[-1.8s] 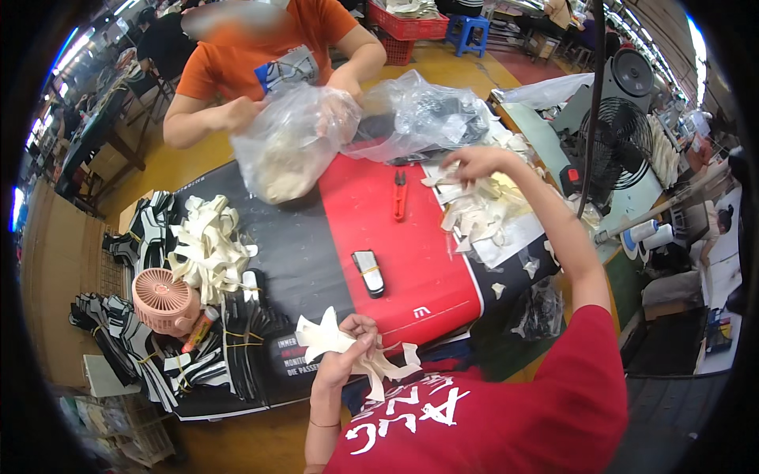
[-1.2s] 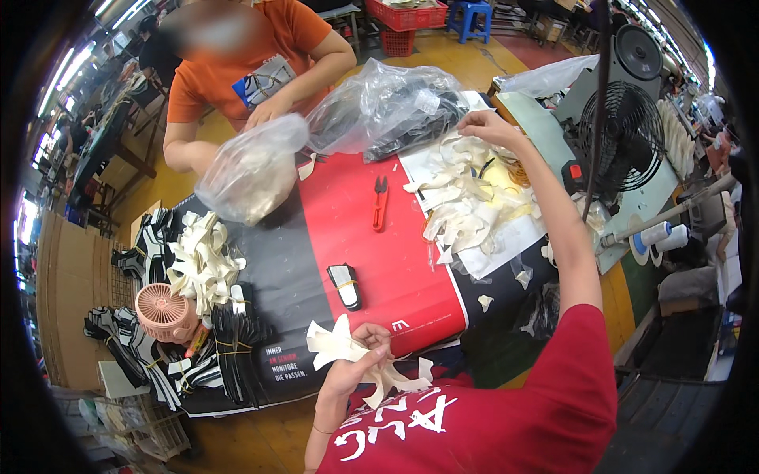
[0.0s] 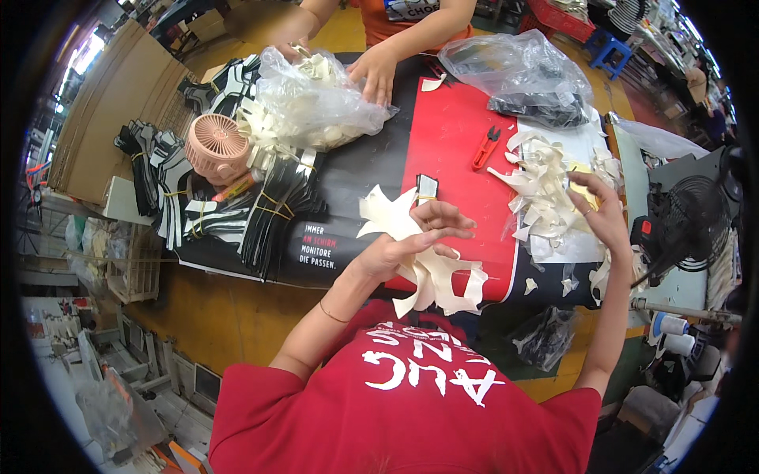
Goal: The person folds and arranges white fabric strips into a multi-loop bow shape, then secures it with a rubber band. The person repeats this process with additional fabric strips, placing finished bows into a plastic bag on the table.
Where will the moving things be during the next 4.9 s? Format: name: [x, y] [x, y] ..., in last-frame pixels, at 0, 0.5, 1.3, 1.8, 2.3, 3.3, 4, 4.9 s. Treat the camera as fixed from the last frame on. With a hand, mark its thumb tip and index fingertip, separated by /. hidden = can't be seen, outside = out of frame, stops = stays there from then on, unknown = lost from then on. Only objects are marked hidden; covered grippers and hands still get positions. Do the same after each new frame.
bunch of cream fabric pieces: [413, 243] [405, 258] [411, 257] [414, 234] [438, 222] [389, 203] [409, 209] [431, 224]
tangle of cream fabric strips: [540, 190] [540, 190] [545, 186] [525, 200] [519, 203] [553, 181] stops
cream fabric strip with flared end: hidden hidden hidden hidden [491, 209] [474, 175] [498, 251] [497, 226]
left hand: [433, 234]/[458, 209] [418, 222]/[443, 244] [426, 237]/[443, 252] [458, 250]/[462, 237] [474, 207]/[471, 208] [453, 197]/[448, 182] [445, 210]/[460, 228] [453, 247]/[479, 243]
right hand: [571, 196]/[571, 178] [583, 230]/[597, 208] [571, 171]/[563, 153] [548, 189]/[535, 179] [528, 225]/[542, 177] [567, 197]/[577, 179] [514, 249]/[505, 236] [514, 219]/[501, 147]

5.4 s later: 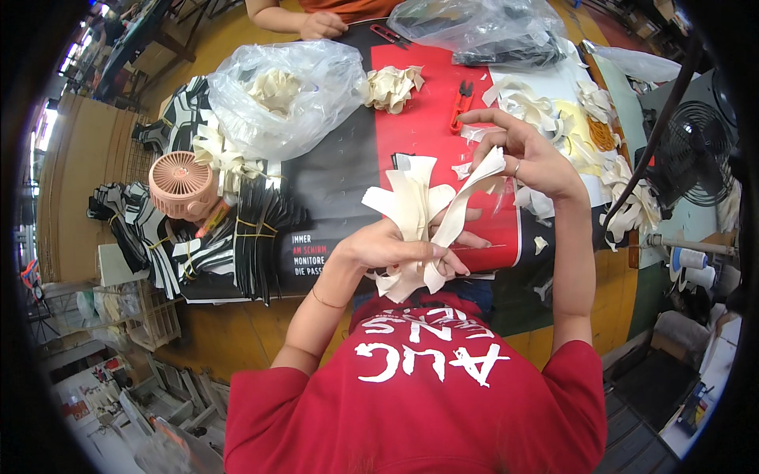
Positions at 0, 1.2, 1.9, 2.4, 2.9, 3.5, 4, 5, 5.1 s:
bunch of cream fabric pieces: [412, 223] [396, 237] [346, 249] [264, 282] [271, 276] [354, 246] [379, 244] [424, 171] [432, 172]
tangle of cream fabric strips: [528, 118] [528, 118] [528, 118] [528, 118] [528, 118] [528, 118] [528, 118] [517, 153] [512, 146]
cream fabric strip with flared end: [467, 196] [457, 202] [393, 187] [184, 149] hidden hidden hidden hidden hidden
left hand: [443, 253]/[470, 217] [424, 272]/[454, 227] [375, 276]/[401, 234] [272, 289]/[289, 247] [285, 294]/[304, 251] [375, 246]/[404, 253] [406, 239]/[428, 246] [467, 181]/[459, 151] [471, 185]/[465, 163]
right hand: [498, 170]/[466, 122] [473, 185]/[476, 136] [403, 166]/[390, 138] [189, 125]/[182, 136] [225, 125]/[223, 124] [506, 113]/[504, 102] [523, 93]/[531, 71] [500, 177]/[498, 176] [496, 180]/[499, 174]

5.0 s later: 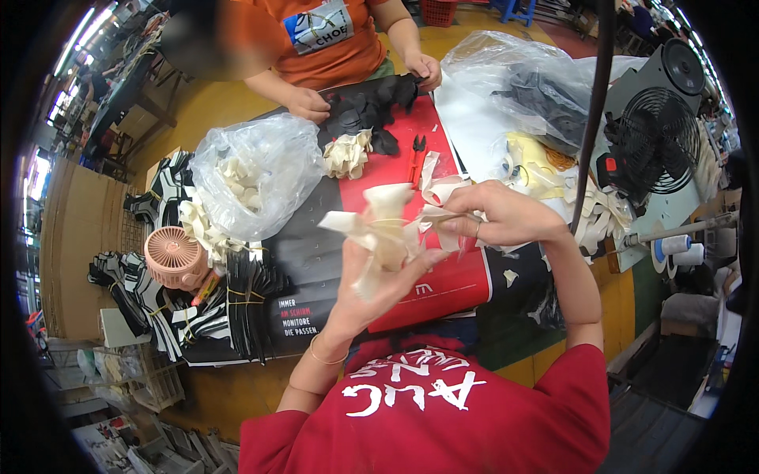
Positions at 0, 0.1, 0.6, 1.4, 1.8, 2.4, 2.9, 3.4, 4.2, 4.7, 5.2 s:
bunch of cream fabric pieces: [379, 235] [388, 233] [361, 248] [372, 255] [365, 256] [333, 264] [331, 280] [338, 266] [297, 287] [314, 289] [318, 299]
curved cream fabric strip: hidden hidden [444, 245] [434, 244] [413, 251] [371, 244] [430, 242] [406, 274] [352, 279] [365, 288] [348, 287]
left hand: [419, 237]/[407, 211] [425, 239]/[417, 219] [398, 246]/[395, 243] [424, 256]/[412, 241] [404, 252]/[397, 248] [350, 239]/[353, 244] [336, 253]/[356, 241] [380, 257]/[370, 248] [292, 263]/[303, 244] [348, 292]/[348, 292] [302, 278]/[331, 274]
right hand: [450, 227]/[452, 225] [447, 231]/[451, 223] [463, 257]/[461, 240] [431, 254]/[429, 246] [421, 264]/[419, 252] [467, 224]/[500, 165] [445, 221]/[414, 238] [418, 252]/[393, 266] [396, 301]/[386, 293] [382, 284]/[372, 258] [359, 271]/[354, 257]

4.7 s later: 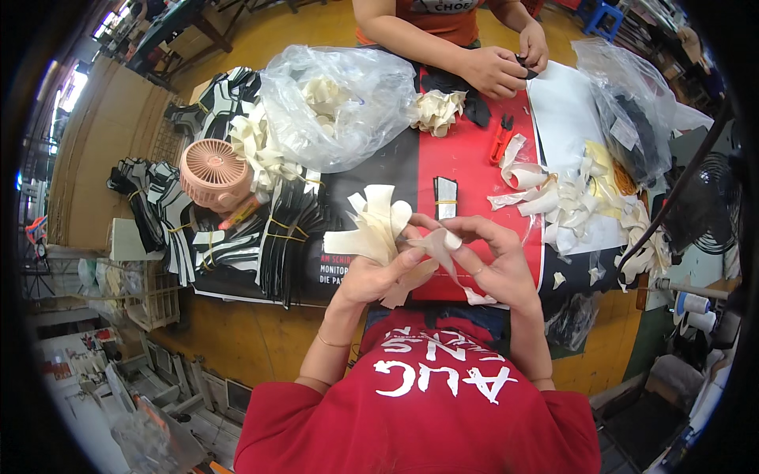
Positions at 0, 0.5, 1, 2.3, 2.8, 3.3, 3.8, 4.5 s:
bunch of cream fabric pieces: [379, 239] [373, 251] [321, 265] [404, 233] [382, 237] [339, 243] [282, 250] [431, 234]
curved cream fabric strip: [441, 251] [419, 245] [375, 183] stops
curved cream fabric strip: hidden hidden hidden [473, 249] [445, 237] [382, 220] [393, 199] [373, 203]
left hand: [418, 251]/[415, 251] [362, 224]/[392, 228] [308, 260]/[343, 259] [448, 239]/[449, 226] [396, 202]/[400, 199] [338, 208]/[337, 203] [267, 215]/[274, 203] [458, 223]/[465, 224]
right hand: [452, 251]/[448, 222] [434, 231]/[431, 216] [434, 181]/[439, 140] [479, 247]/[464, 237] [474, 276]/[465, 271] [424, 240]/[431, 240] [411, 222]/[433, 205] [564, 188]/[558, 177]

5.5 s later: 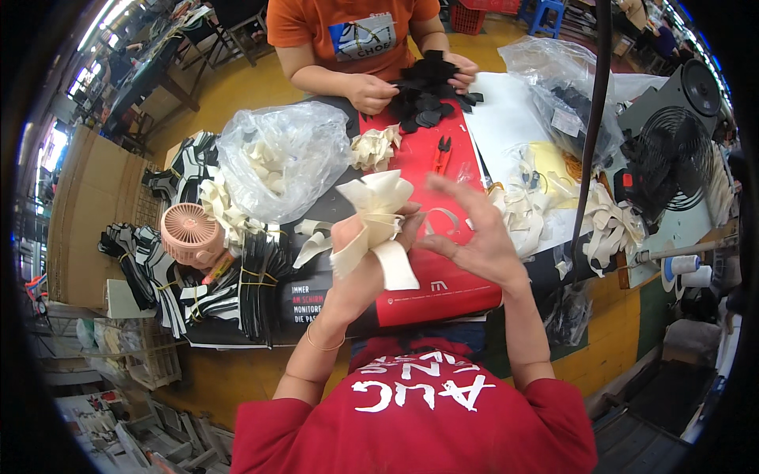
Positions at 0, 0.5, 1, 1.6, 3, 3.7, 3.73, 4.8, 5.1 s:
bunch of cream fabric pieces: [375, 225] [276, 275] [256, 290] [373, 291] [390, 289] [424, 317] [429, 317] [410, 283] [425, 276]
tangle of cream fabric strips: [519, 211] [519, 211] [519, 211] [502, 207] [516, 214] [516, 214] [516, 214] [518, 219] [511, 221]
curved cream fabric strip: [394, 263] [346, 255] [341, 242] [347, 244] stops
left hand: [414, 224]/[410, 213] [296, 251]/[290, 248] [276, 265]/[273, 259] [403, 287]/[417, 296] [367, 244]/[394, 237] [431, 276]/[456, 291] [442, 275]/[467, 291] [394, 271]/[424, 268] [406, 251]/[449, 265]
right hand: [436, 228]/[444, 184] [381, 260]/[377, 247] [372, 245]/[376, 228] [504, 200]/[504, 186] [397, 286]/[397, 274] [575, 211]/[537, 203] [572, 212]/[532, 204] [546, 227]/[540, 233] [533, 228]/[525, 225]

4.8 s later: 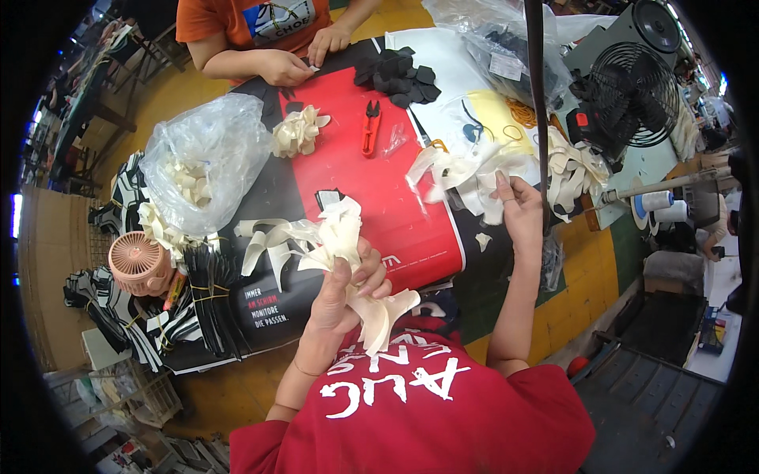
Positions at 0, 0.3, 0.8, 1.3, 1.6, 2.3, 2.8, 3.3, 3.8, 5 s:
bunch of cream fabric pieces: [353, 268] [369, 256] [369, 240] [316, 270] [370, 282] [318, 259] [353, 258] [329, 260] [326, 261] [375, 133]
tangle of cream fabric strips: [465, 175] [457, 179] [454, 177] [454, 177] [454, 177] [454, 177] [454, 177] [454, 177] [454, 147] [441, 166]
left hand: [332, 260]/[366, 248] [341, 234]/[395, 239] [408, 238]/[404, 225] [288, 239]/[326, 239] [369, 254]/[398, 257] [347, 258]/[358, 252] [378, 273]/[377, 249] [350, 264]/[366, 259] [344, 260]/[353, 251] [419, 118]/[409, 114]
right hand: [498, 179]/[493, 186] [483, 183]/[474, 180] [415, 256]/[408, 230] [432, 238]/[414, 220] [397, 290]/[376, 278] [384, 322]/[372, 307] [399, 267]/[380, 238] [422, 255]/[410, 197] [462, 120]/[464, 121] [453, 173]/[449, 116]

